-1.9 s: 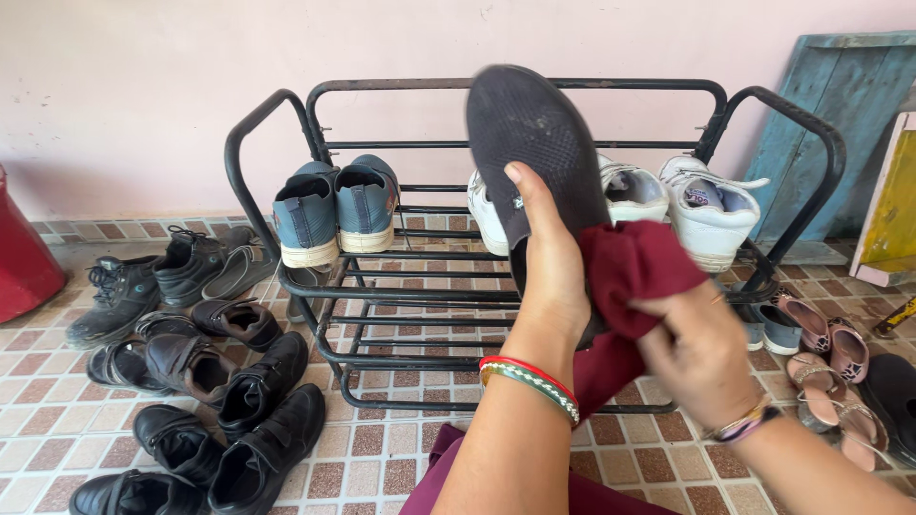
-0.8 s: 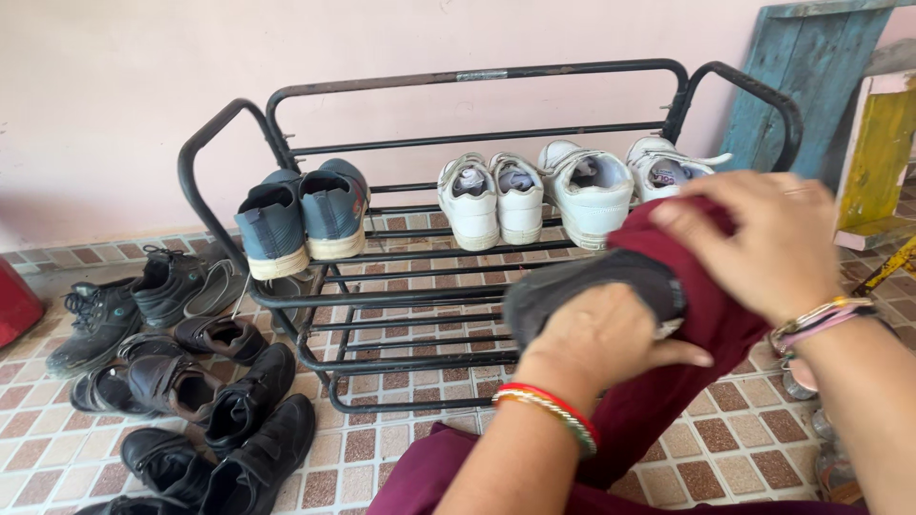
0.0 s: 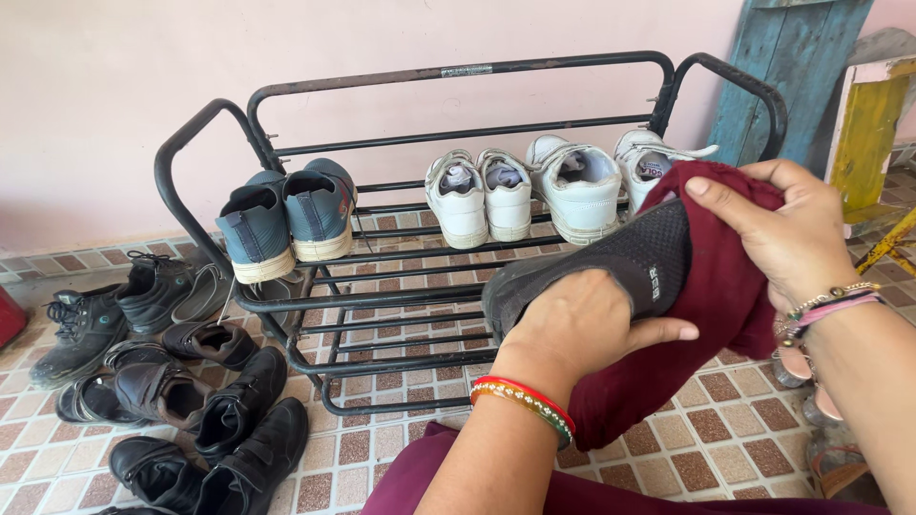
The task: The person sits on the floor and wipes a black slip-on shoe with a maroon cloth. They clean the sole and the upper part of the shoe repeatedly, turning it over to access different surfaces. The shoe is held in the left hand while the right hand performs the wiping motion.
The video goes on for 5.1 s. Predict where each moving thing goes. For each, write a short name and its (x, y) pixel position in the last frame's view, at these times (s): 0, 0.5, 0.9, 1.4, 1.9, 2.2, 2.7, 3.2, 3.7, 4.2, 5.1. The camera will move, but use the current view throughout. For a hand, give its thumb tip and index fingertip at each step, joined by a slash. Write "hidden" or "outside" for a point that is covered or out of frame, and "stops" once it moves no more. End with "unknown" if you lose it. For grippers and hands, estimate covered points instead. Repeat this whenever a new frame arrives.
black slip-on shoe: (615, 269) (650, 205) (616, 233) (551, 236) (554, 222) (516, 246) (543, 234) (542, 234) (532, 245) (583, 248) (579, 217)
maroon cloth: (708, 293) (735, 276) (708, 274) (715, 265) (660, 283) (602, 309) (643, 317) (641, 292) (628, 302) (588, 305) (665, 288)
left hand: (692, 339)/(611, 324) (590, 165)/(620, 213) (585, 172)/(641, 188) (663, 222)/(651, 214) (605, 189)/(627, 191) (567, 181)/(608, 196) (551, 174)/(606, 220) (534, 178)/(561, 164) (514, 175)/(574, 165) (494, 176)/(589, 160) (535, 164)/(591, 180)
right hand: (699, 185)/(720, 184) (776, 157)/(853, 140) (774, 141)/(822, 143) (822, 132)/(804, 139) (729, 145)/(725, 144) (624, 214)/(604, 190) (674, 175)/(673, 165) (688, 166)/(692, 156) (671, 180)/(670, 165) (604, 236)/(582, 219) (731, 164)/(740, 166)

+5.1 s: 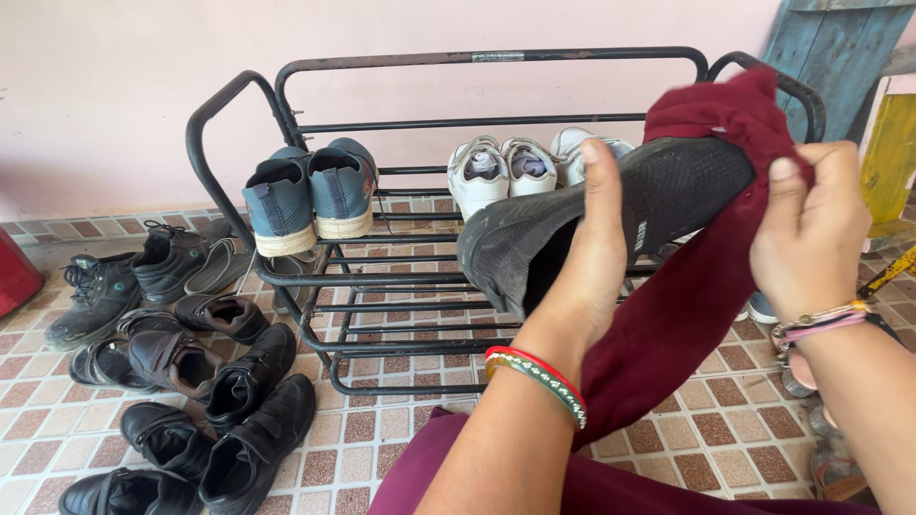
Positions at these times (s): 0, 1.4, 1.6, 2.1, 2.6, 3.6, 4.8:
black slip-on shoe: (623, 207) (718, 200) (697, 182) (673, 147) (696, 153) (663, 129) (630, 267)
maroon cloth: (701, 286) (710, 316) (698, 327) (676, 345) (736, 351) (691, 194) (610, 210)
left hand: (589, 148)/(634, 171) (632, 169)/(700, 160) (589, 181)/(670, 148) (554, 174)/(640, 118) (834, 270)/(762, 247) (607, 163)/(667, 147) (601, 214)/(624, 216)
right hand: (782, 163)/(792, 165) (895, 152)/(833, 115) (811, 177)/(726, 142) (732, 236)/(631, 259) (860, 176)/(791, 181) (686, 263)/(743, 191) (656, 223)/(646, 192)

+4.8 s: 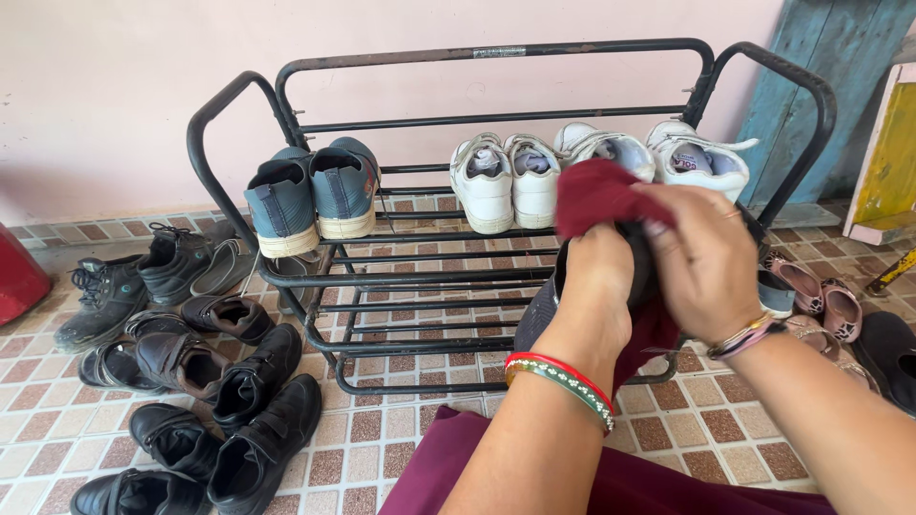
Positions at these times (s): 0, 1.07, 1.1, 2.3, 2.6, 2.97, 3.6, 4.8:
black slip-on shoe: (630, 265) (554, 293) (552, 293) (609, 287) (624, 209) (629, 214) (625, 144) (677, 236)
maroon cloth: (608, 207) (658, 281) (649, 302) (632, 253) (617, 362) (671, 347) (638, 248) (710, 364)
left hand: (600, 212)/(624, 212) (610, 183)/(607, 202) (618, 184)/(603, 195) (548, 175)/(601, 173) (542, 173)/(591, 170) (552, 147)/(620, 165) (549, 157)/(635, 150) (698, 342)/(677, 300)
right hand: (655, 220)/(645, 189) (700, 216)/(688, 189) (683, 225)/(669, 197) (639, 281)/(632, 223) (638, 334)/(629, 307) (706, 265)/(698, 247) (674, 251)/(659, 189) (697, 231)/(680, 240)

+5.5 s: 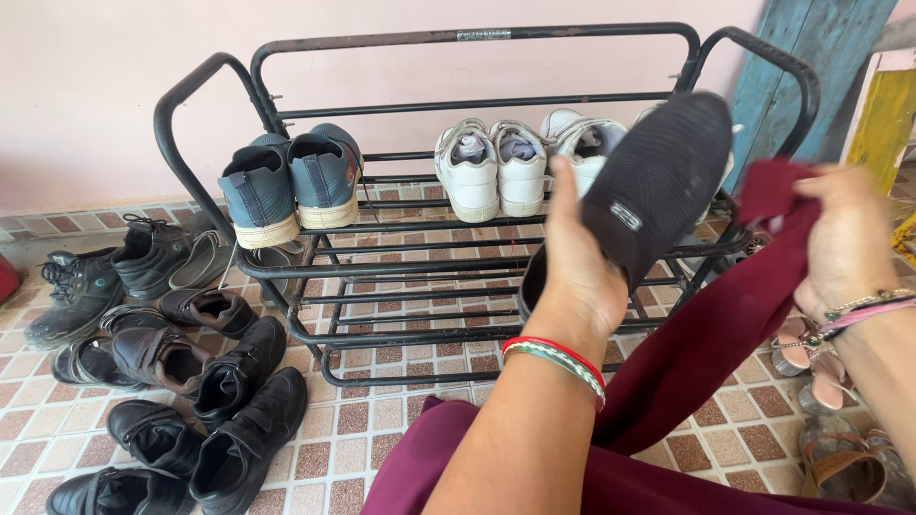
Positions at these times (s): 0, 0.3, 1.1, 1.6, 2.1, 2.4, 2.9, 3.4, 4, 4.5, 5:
black slip-on shoe: (637, 207) (598, 255) (591, 251) (601, 249) (665, 234) (657, 244) (585, 256) (647, 236) (587, 258) (649, 238) (651, 222)
maroon cloth: (723, 315) (692, 320) (659, 352) (666, 347) (691, 327) (678, 351) (654, 365) (661, 357) (655, 366) (670, 351) (713, 309)
left hand: (565, 155)/(636, 159) (656, 172)/(683, 213) (611, 167)/(693, 194) (624, 159)/(699, 172) (621, 155)/(661, 153) (609, 158)/(700, 168) (597, 157)/(683, 163) (601, 153)/(684, 160) (595, 159)/(688, 168) (593, 156)/(691, 166) (582, 138)/(648, 159)
right hand: (802, 170)/(791, 178) (694, 174)/(700, 173) (655, 194)/(642, 183) (696, 191)/(679, 172) (761, 154)/(747, 155) (694, 185)/(683, 176) (655, 207)/(638, 191) (672, 200)/(656, 184) (652, 211)/(637, 197) (703, 179)/(683, 166) (832, 137)/(826, 150)

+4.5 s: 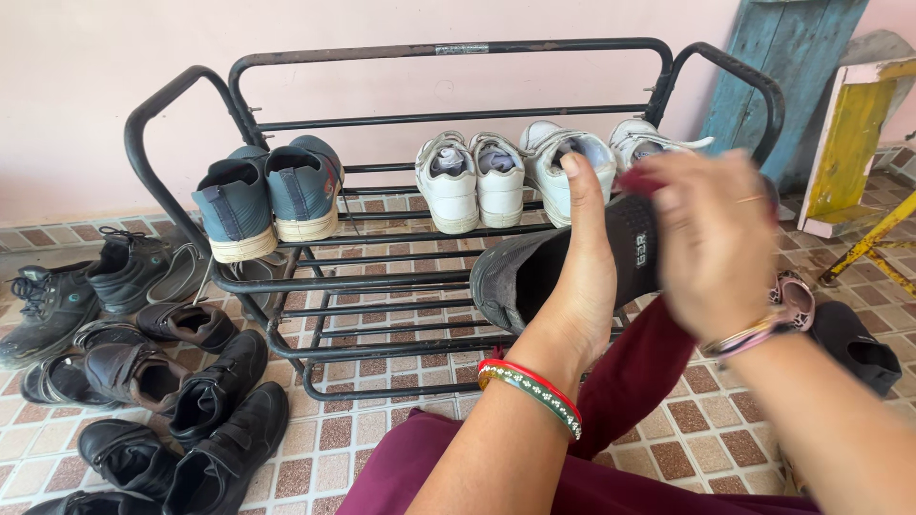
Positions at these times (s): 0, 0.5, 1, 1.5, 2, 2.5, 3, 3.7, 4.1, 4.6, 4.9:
black slip-on shoe: (623, 246) (624, 230) (640, 227) (645, 240) (512, 172) (525, 184) (538, 201) (581, 249) (571, 266) (571, 263) (580, 249)
maroon cloth: (644, 358) (688, 315) (733, 232) (727, 107) (589, 293) (678, 409) (668, 268) (676, 288) (667, 298) (629, 347) (673, 310)
left hand: (565, 166)/(663, 175) (554, 149)/(622, 168) (523, 199)/(639, 174) (534, 193)/(659, 184) (388, 191)/(480, 137) (405, 179)/(489, 137) (446, 172)/(527, 136) (600, 179)/(666, 174) (605, 191)/(661, 198) (610, 201)/(627, 238) (613, 192)/(646, 200)
right hand: (671, 189)/(653, 176) (795, 147)/(791, 159) (850, 124)/(818, 153) (729, 149)/(737, 83) (621, 312)/(605, 279) (759, 398)/(725, 347) (761, 185)/(711, 182) (701, 159)/(700, 128) (668, 173)/(662, 157) (627, 214)/(625, 191) (739, 147)/(721, 142)

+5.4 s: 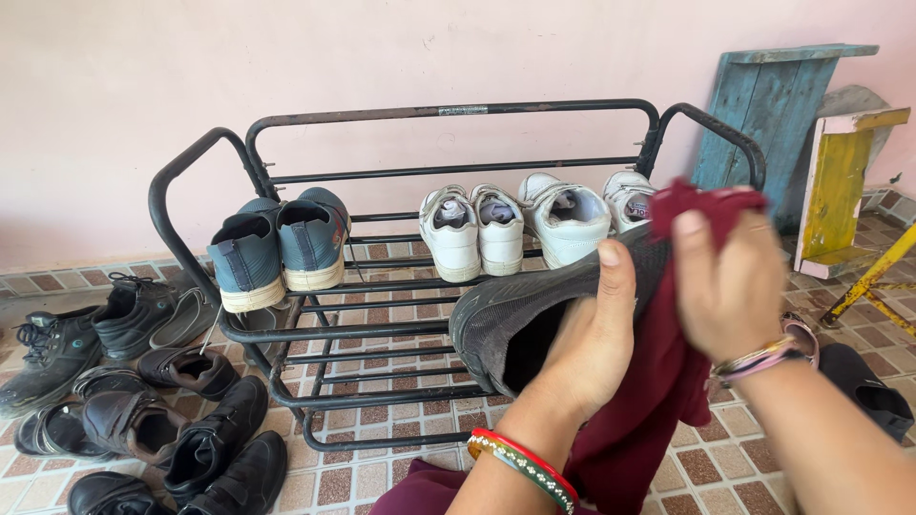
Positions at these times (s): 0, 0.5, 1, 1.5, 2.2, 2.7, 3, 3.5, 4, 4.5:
black slip-on shoe: (572, 300) (569, 299) (603, 253) (521, 244) (474, 297) (553, 371) (608, 398) (662, 325) (647, 291) (676, 289)
maroon cloth: (658, 365) (629, 398) (626, 386) (582, 433) (584, 427) (535, 470) (598, 482) (720, 440) (702, 426) (666, 493)
left hand: (603, 250)/(623, 270) (596, 249)/(639, 260) (500, 236)/(577, 220) (444, 259)/(490, 198) (481, 262)/(498, 291) (661, 321)/(626, 360) (716, 357)/(663, 394) (672, 393)/(662, 359) (657, 333)/(642, 298) (771, 416)/(761, 340)
right hand: (684, 218)/(678, 211) (618, 256)/(620, 234) (705, 231)/(660, 227) (597, 316)/(548, 331) (537, 341)/(485, 351) (538, 313)/(521, 328) (638, 371)/(625, 388) (706, 345)/(693, 353) (711, 334)/(727, 352) (806, 431)/(835, 433)

